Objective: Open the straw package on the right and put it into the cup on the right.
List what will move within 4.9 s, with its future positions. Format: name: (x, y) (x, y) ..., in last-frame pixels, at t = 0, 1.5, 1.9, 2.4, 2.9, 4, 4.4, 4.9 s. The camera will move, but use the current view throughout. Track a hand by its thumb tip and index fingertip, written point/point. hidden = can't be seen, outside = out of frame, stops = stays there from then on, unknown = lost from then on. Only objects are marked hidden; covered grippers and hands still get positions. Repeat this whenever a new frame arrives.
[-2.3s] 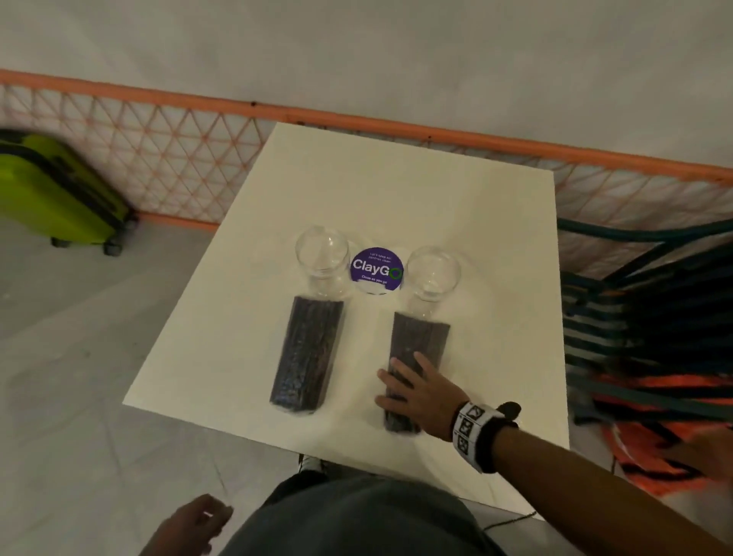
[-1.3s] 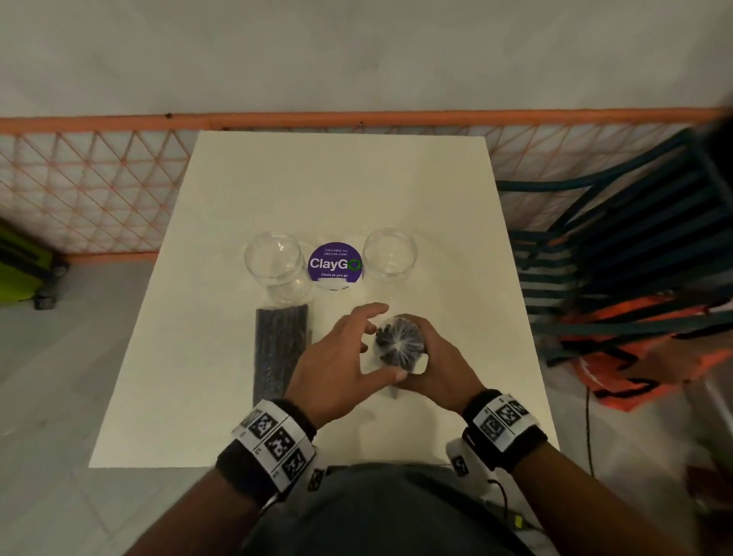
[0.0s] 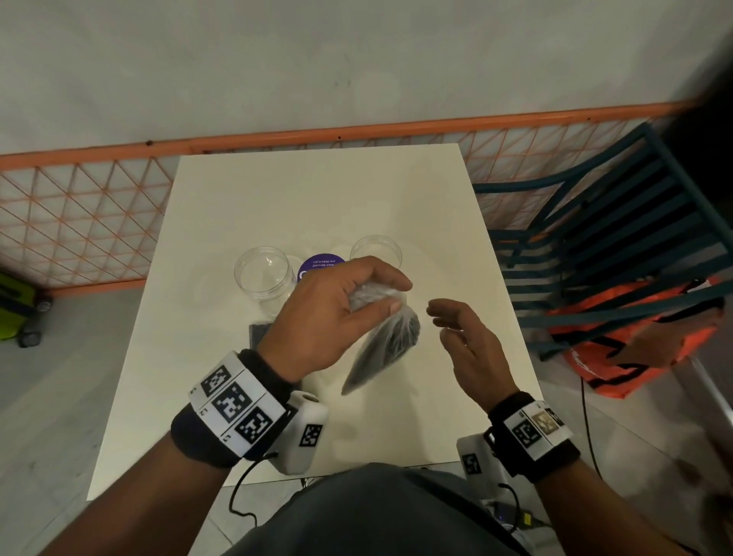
bundle of thin black straws: (387, 344) (396, 351) (391, 342) (392, 357) (394, 358) (385, 349) (386, 349) (390, 335)
clear plastic straw bag: (384, 336) (408, 340) (396, 349) (402, 351) (405, 354) (381, 363) (382, 365) (378, 358)
left hand: (395, 298)/(405, 285) (397, 365)/(384, 321) (381, 354)/(378, 327) (396, 374)/(386, 336) (399, 374)/(388, 338) (398, 379)/(377, 344) (387, 374)/(384, 348) (405, 383)/(369, 336)
right hand: (447, 335)/(430, 309) (382, 375)/(391, 348) (385, 370)/(397, 322) (391, 375)/(394, 349) (386, 387)/(389, 326) (372, 378)/(383, 326) (370, 372)/(375, 345) (374, 351)/(377, 330)

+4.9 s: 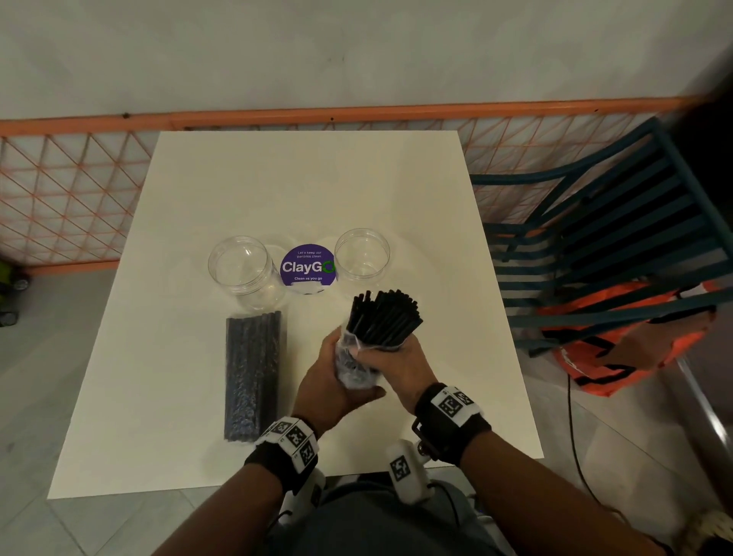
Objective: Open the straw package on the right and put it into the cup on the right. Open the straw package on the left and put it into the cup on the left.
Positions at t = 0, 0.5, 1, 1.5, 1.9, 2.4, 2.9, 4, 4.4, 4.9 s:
bundle of thin black straws: (373, 335) (359, 312) (351, 307) (395, 197) (386, 206) (375, 240) (368, 246) stops
clear plastic straw bag: (359, 361) (356, 317) (335, 348) (400, 168) (397, 171) (394, 173) (477, 136) hidden hidden hidden
bundle of thick black straws: (252, 375) (252, 375) (252, 375) (252, 375) (252, 375) (252, 375) (252, 375) (252, 375) (244, 376) (219, 374)
clear plastic straw bag: (252, 375) (252, 375) (252, 375) (252, 375) (252, 375) (252, 375) (252, 375) (252, 375) (244, 376) (219, 374)
left hand: (386, 388)/(351, 336) (367, 359)/(371, 345) (355, 342)/(364, 330) (246, 153)/(288, 177) (276, 387)/(267, 381) (257, 451)/(249, 449) (257, 452)/(251, 451) (236, 426)/(225, 424) (248, 397)/(231, 388) (205, 368)/(221, 364)
right hand: (354, 354)/(359, 332) (363, 325)/(368, 295) (338, 302)/(299, 290) (361, 202)/(375, 191) (363, 202)/(379, 184) (362, 205)/(383, 185) (448, 148)/(456, 143) (393, 396)/(398, 387) (281, 404)/(297, 387) (246, 378)/(264, 372)

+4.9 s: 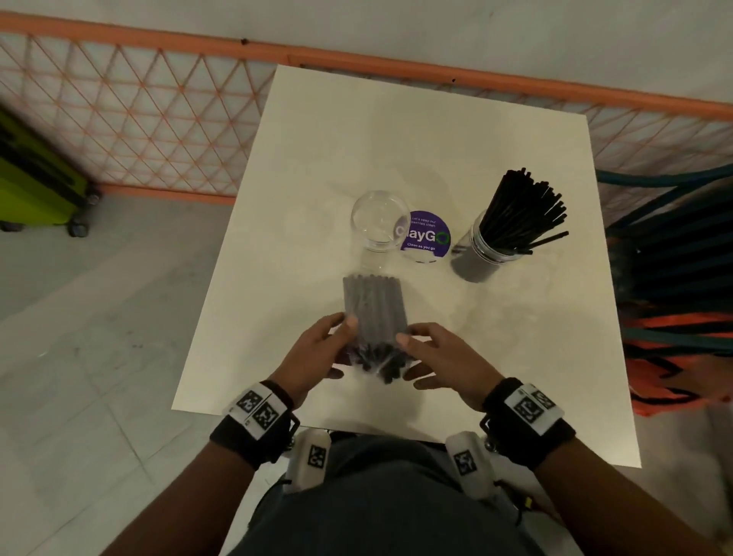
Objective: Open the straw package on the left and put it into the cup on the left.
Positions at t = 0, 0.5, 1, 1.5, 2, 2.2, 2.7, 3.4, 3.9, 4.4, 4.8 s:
bundle of thick black straws: (376, 327) (399, 304) (419, 295) (436, 305) (425, 293) (420, 296) (405, 299) (399, 305) (400, 303) (397, 296) (406, 287)
clear plastic straw bag: (376, 327) (400, 304) (419, 295) (423, 291) (410, 281) (415, 281) (408, 277) (403, 296) (405, 299) (398, 299) (405, 290)
left hand: (354, 319)/(356, 316) (391, 334)/(367, 272) (393, 313)/(383, 256) (399, 263)/(395, 243) (417, 258)/(418, 216) (427, 258)/(413, 199) (416, 286)/(355, 167) (396, 334)/(378, 282) (394, 330)/(385, 305) (383, 336)/(368, 319) (399, 346)/(381, 302)
right hand: (398, 336)/(402, 333) (410, 313)/(405, 292) (404, 320)/(415, 280) (449, 270)/(450, 251) (397, 336)/(412, 260) (384, 328)/(403, 257) (372, 315)/(398, 275) (376, 333)/(388, 292) (387, 335)/(395, 317) (378, 338)/(395, 272) (378, 316)/(391, 289)

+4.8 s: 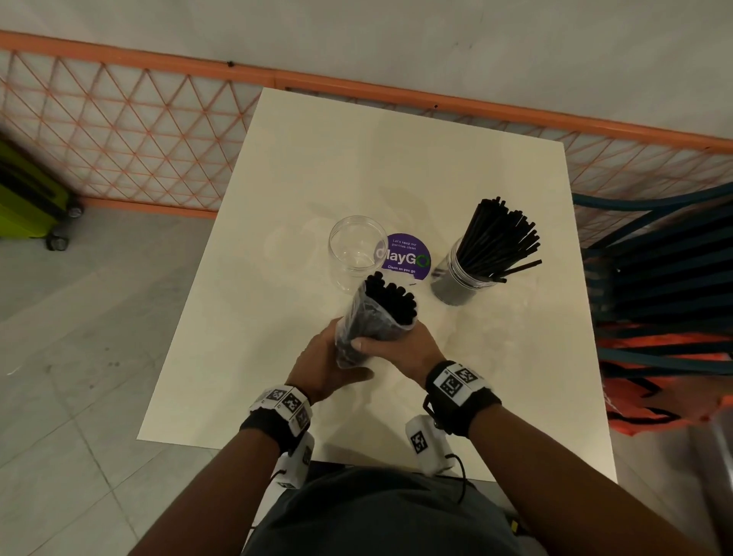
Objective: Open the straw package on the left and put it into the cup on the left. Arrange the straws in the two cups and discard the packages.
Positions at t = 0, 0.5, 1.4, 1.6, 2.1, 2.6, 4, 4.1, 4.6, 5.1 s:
bundle of thick black straws: (378, 318) (354, 321) (321, 287) (346, 252) (425, 167) (389, 193) (367, 236) stops
clear plastic straw bag: (371, 327) (354, 317) (321, 286) (346, 251) (441, 135) (401, 159) (592, 229) (580, 294) (518, 332) (518, 332)
left hand: (375, 374)/(359, 328) (367, 359)/(366, 323) (317, 241)/(334, 261) (340, 199)/(331, 230) (344, 121)/(353, 127) (288, 313)/(290, 312) (327, 341)/(325, 336) (330, 344)/(328, 339) (371, 344)/(367, 338) (371, 258)/(363, 255)
right hand: (353, 344)/(367, 316) (360, 314)/(364, 300) (335, 316)/(326, 255) (332, 283)/(338, 219) (400, 146)/(418, 132) (367, 170)/(399, 155) (558, 260)/(572, 240) (573, 316)/(564, 306) (502, 347)/(546, 366) (488, 368)/(503, 336)

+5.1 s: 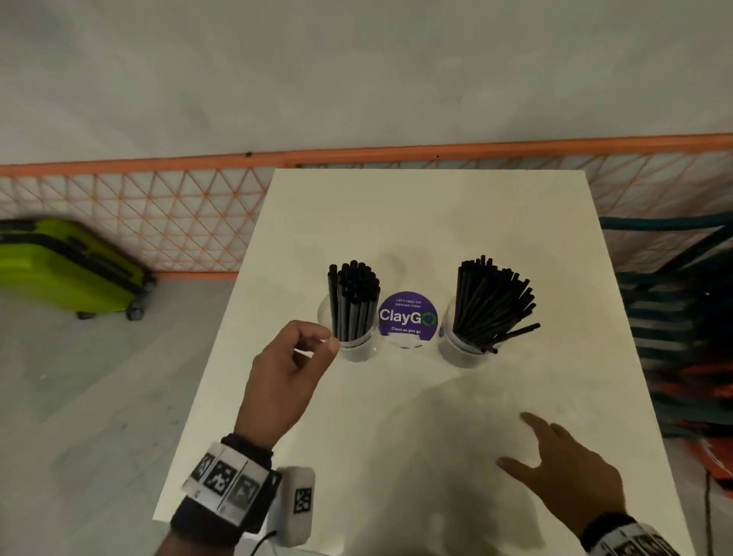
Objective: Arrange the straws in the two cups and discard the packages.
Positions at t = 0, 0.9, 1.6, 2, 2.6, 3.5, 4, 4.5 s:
bundle of thin black straws: (484, 311) (484, 311) (484, 311) (484, 311) (484, 311) (495, 303) (502, 304) (503, 308)
left hand: (335, 342)/(328, 340) (371, 319)/(357, 274) (364, 317)/(354, 271) (366, 323)/(350, 273) (358, 335)/(299, 264) (508, 354)/(471, 262) (509, 334)/(510, 287) (509, 335)/(503, 298)
right hand: (494, 452)/(517, 409) (315, 310)/(352, 245) (324, 304)/(354, 255) (320, 310)/(352, 265) (390, 297)/(412, 262) (485, 358)/(535, 263) (467, 307)/(508, 258) (481, 301)/(507, 266)

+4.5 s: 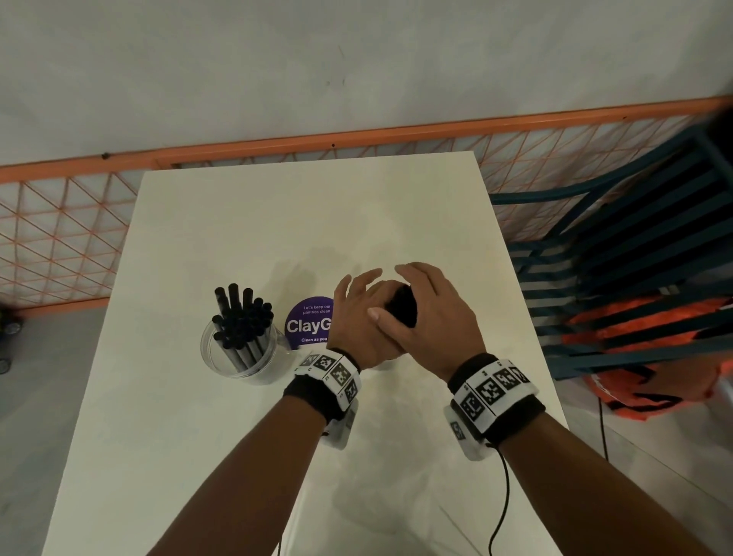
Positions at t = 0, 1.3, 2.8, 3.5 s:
clear plastic straw bag: (340, 415) (340, 415) (340, 415) outside
left hand: (411, 333)/(403, 295) (423, 342)/(408, 288) (384, 517)/(384, 430) (580, 467)/(625, 525)
right hand: (374, 307)/(397, 264) (376, 308)/(413, 268) (406, 453)/(417, 382) (584, 527)/(588, 491)

